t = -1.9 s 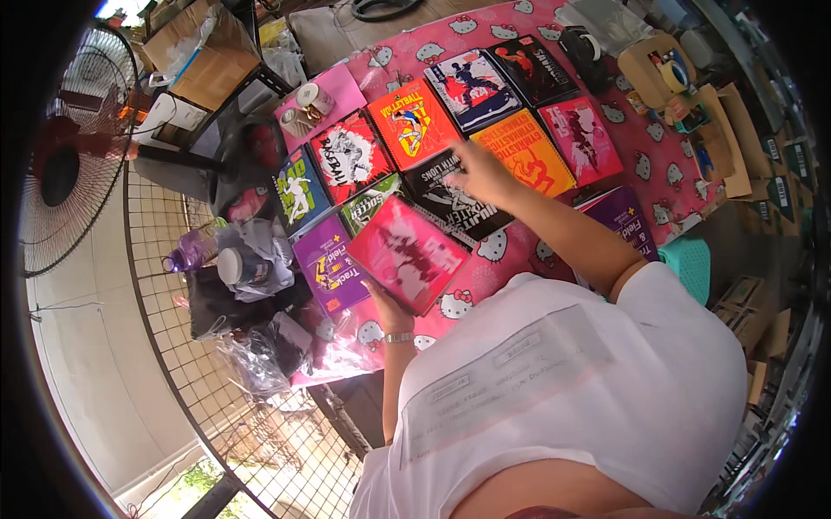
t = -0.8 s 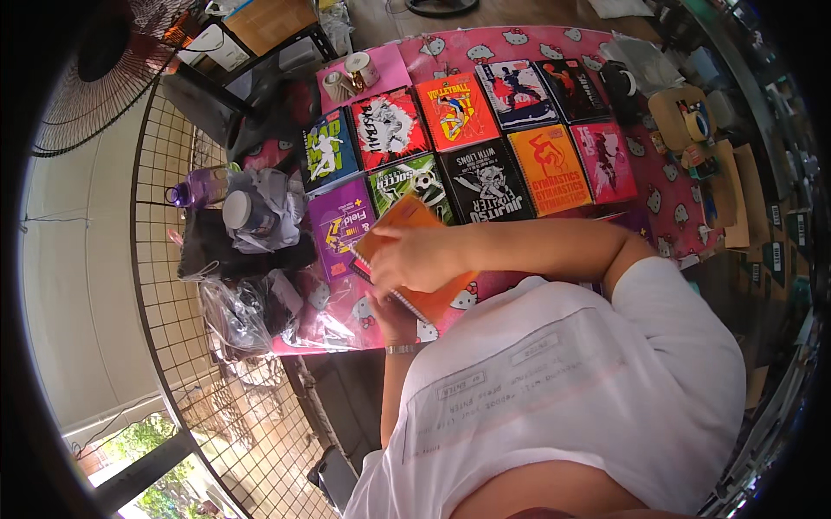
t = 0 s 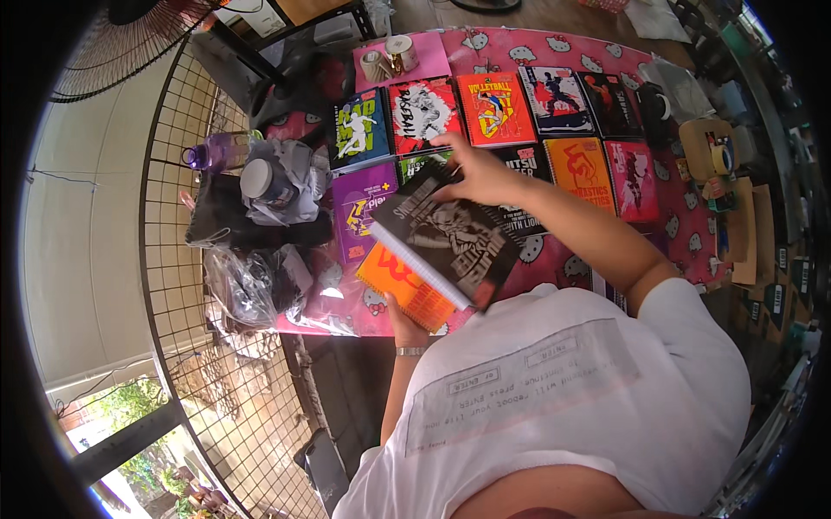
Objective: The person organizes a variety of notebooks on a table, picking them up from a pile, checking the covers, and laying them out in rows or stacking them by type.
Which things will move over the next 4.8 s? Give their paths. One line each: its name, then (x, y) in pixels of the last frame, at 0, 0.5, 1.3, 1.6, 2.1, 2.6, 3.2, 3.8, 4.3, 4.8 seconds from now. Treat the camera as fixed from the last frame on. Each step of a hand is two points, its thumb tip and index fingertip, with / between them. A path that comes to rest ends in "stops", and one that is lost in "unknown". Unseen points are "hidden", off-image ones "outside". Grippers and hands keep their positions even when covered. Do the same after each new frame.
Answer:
stack of spiral notebooks: (428, 266) (421, 272) (427, 290) (426, 271) (426, 283) (426, 283) (461, 281) (520, 255) (642, 291) (655, 283)
black jiujitsu notebook: (448, 236) (410, 278) hidden hidden hidden hidden hidden hidden hidden hidden
green soccer notebook: (422, 169) (422, 169) (421, 197) (421, 272) (422, 285) (472, 318) hidden hidden hidden hidden
purple Track & Field notebook: (364, 210) (364, 210) (364, 210) (364, 210) (341, 153) (424, 279) (479, 277) (535, 274) (659, 288) (678, 261)
left hand: (396, 293)/(407, 278) (385, 292)/(399, 273) (407, 285)/(394, 277) (404, 289)/(399, 277) (404, 306)/(414, 293) (421, 305)/(424, 288) (463, 297)/(440, 259) (504, 300)/(516, 262) (647, 274)/(637, 248) (488, 128)/(474, 115)
right hand: (441, 187)/(437, 144) (411, 261)/(404, 242) (403, 275)/(400, 280) (383, 191)/(388, 167) (347, 127)/(352, 99) (457, 275)/(472, 200) (493, 295)/(498, 244) (561, 304)/(578, 261) (664, 303)/(650, 310) (539, 128)/(543, 127)

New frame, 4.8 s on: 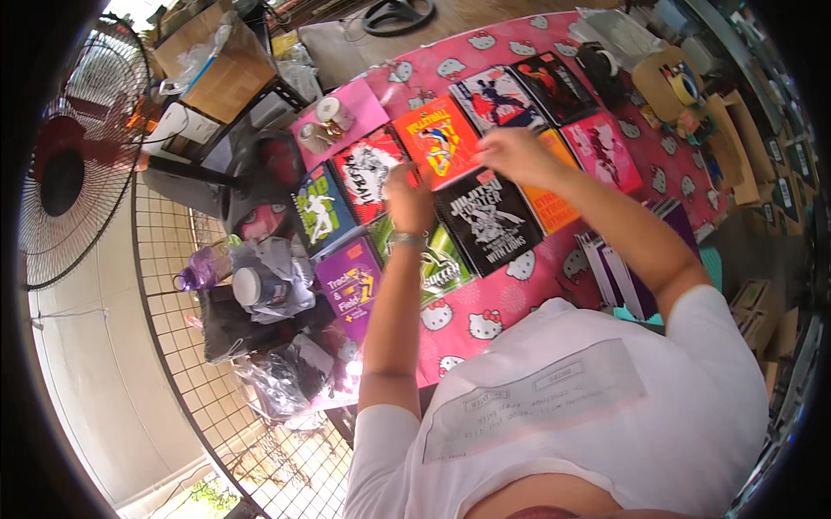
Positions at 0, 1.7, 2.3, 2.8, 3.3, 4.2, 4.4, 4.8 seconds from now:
stack of spiral notebooks: hidden (408, 265) (417, 277) (417, 268) (409, 269) (437, 296) (446, 287) (425, 298)
red-orange volleyball notebook: (439, 139) (411, 244) (420, 281) (372, 247) hidden hidden hidden hidden
navy and white notebook: (497, 101) (497, 101) (396, 206) (430, 272) hidden hidden hidden hidden
black and red notebook: (554, 88) (554, 88) (554, 88) (549, 82) (415, 262) (403, 316) (403, 306) hidden
pink notebook: (604, 153) (604, 153) (604, 153) (604, 153) (604, 153) (451, 293) (459, 282) (405, 295)
orange gymnastics notebook: (552, 195) (552, 195) (552, 195) (552, 195) (552, 195) (552, 195) (549, 178) (439, 287)
left hand: (432, 172)/(414, 164) (366, 277)/(384, 262) (396, 290)/(390, 280) (403, 292)/(389, 280) (357, 304)/(379, 282) (398, 322)/(399, 307) (424, 308)/(411, 307) (391, 325)/(397, 309)
right hand: (478, 157)/(483, 152) (388, 220)/(382, 194) (428, 204)/(414, 200) (542, 118)/(538, 93) (467, 159)/(473, 156) (528, 231)/(484, 210) (564, 213)/(529, 188) (477, 308)/(457, 299)

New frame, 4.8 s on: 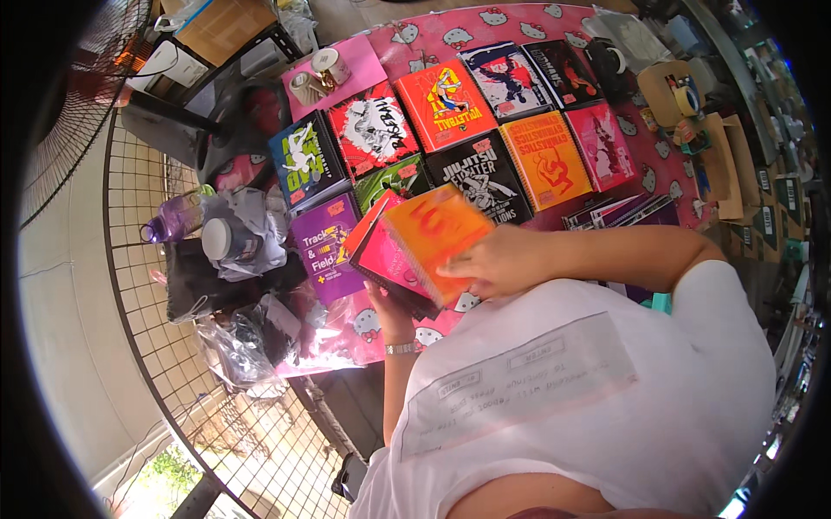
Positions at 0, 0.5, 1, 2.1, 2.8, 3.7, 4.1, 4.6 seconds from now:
stack of spiral notebooks: (409, 257) (387, 290) (389, 302) (372, 306) (393, 317) (493, 290) (485, 276) (667, 263)
pink notebook: (387, 253) (411, 279) (413, 306) hidden hidden hidden hidden hidden
orange gymnastics notebook: (439, 240) (379, 313) (380, 335) hidden hidden hidden hidden hidden
black jiujitsu notebook: (480, 178) (483, 185) (382, 252) hidden hidden hidden hidden hidden
green soccer notebook: (392, 183) (392, 183) (392, 183) (368, 315) (399, 330) hidden hidden hidden
purple Track & Field notebook: (327, 247) (327, 247) (327, 247) (327, 247) (376, 268) (458, 285) (484, 291) (659, 252)
left hand: (370, 282)/(378, 266) (384, 317)/(377, 306) (376, 320)/(379, 308) (346, 329)/(359, 311) (387, 348)/(391, 332) (479, 313)/(455, 266) (458, 299)/(459, 281) (654, 269)/(640, 244)
right hand: (470, 270)/(451, 258) (450, 209)/(462, 155) (428, 246)/(411, 243) (346, 309)/(343, 304) (387, 265)/(389, 234) (519, 312)/(528, 259) (517, 305)/(522, 262) (690, 260)/(698, 226)

